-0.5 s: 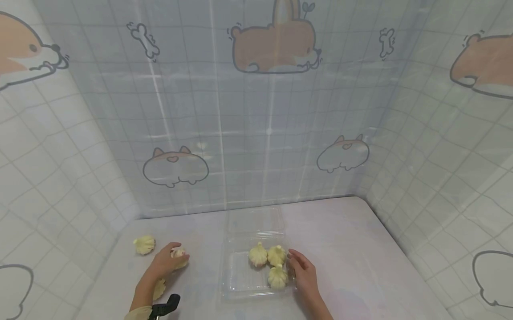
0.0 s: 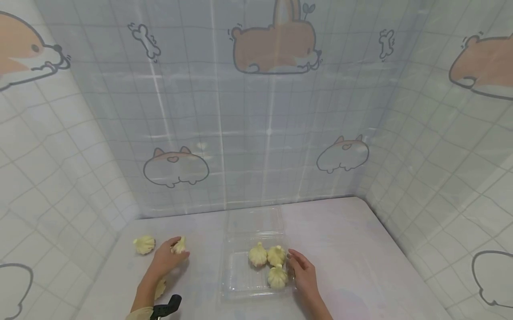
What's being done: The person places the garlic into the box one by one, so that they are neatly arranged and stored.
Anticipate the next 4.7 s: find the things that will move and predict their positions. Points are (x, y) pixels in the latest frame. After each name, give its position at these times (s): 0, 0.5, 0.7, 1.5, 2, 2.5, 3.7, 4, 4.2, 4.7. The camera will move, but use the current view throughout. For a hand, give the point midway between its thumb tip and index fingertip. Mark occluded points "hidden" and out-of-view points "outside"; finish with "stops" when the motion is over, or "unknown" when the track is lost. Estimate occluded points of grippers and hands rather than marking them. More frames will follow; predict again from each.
garlic bulb: (179, 247) (177, 244) (191, 276) hidden hidden (201, 306) (209, 293) (219, 284) (225, 279) (238, 273)

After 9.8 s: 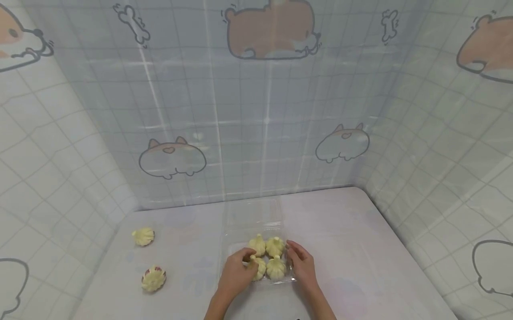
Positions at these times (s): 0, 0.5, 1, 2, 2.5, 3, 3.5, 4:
left hand: (248, 261) (251, 261) (247, 260) (178, 259) (138, 268) (136, 274) (146, 277) (155, 283)

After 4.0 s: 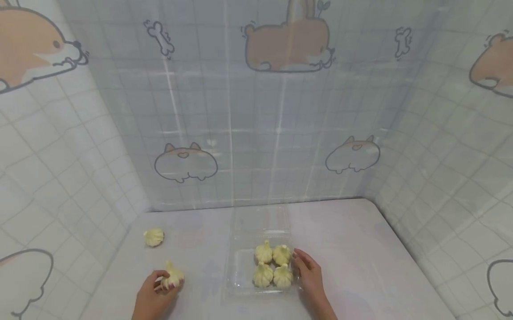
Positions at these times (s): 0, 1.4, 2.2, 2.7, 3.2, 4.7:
garlic bulb with purple marks: (172, 278) (192, 276) (208, 261) (220, 252) (234, 248) (248, 246)
left hand: (165, 283) (181, 268) (198, 256) (210, 248) (225, 243) (241, 243)

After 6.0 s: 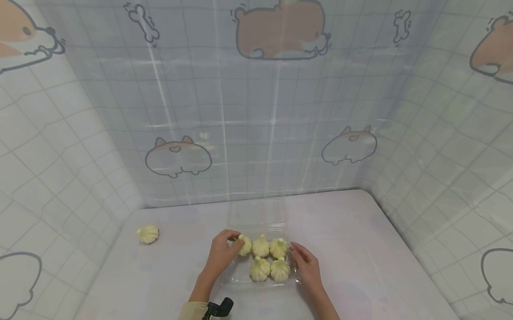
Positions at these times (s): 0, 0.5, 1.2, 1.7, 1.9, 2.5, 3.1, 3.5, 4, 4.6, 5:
left hand: (236, 241) (235, 242) (235, 244) (235, 244) (235, 244) (235, 242) (216, 235) (180, 232) (138, 227) (130, 229) (132, 230)

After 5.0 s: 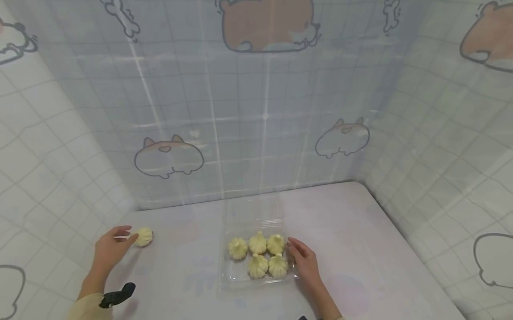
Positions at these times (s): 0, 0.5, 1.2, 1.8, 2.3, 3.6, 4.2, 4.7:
garlic bulb: (143, 236) (144, 236) (149, 232) (150, 231) (156, 234) (177, 243) (194, 252) (209, 257)
left hand: (124, 234) (125, 237) (132, 233) (139, 228) (141, 230) (163, 240) (181, 248) (197, 254)

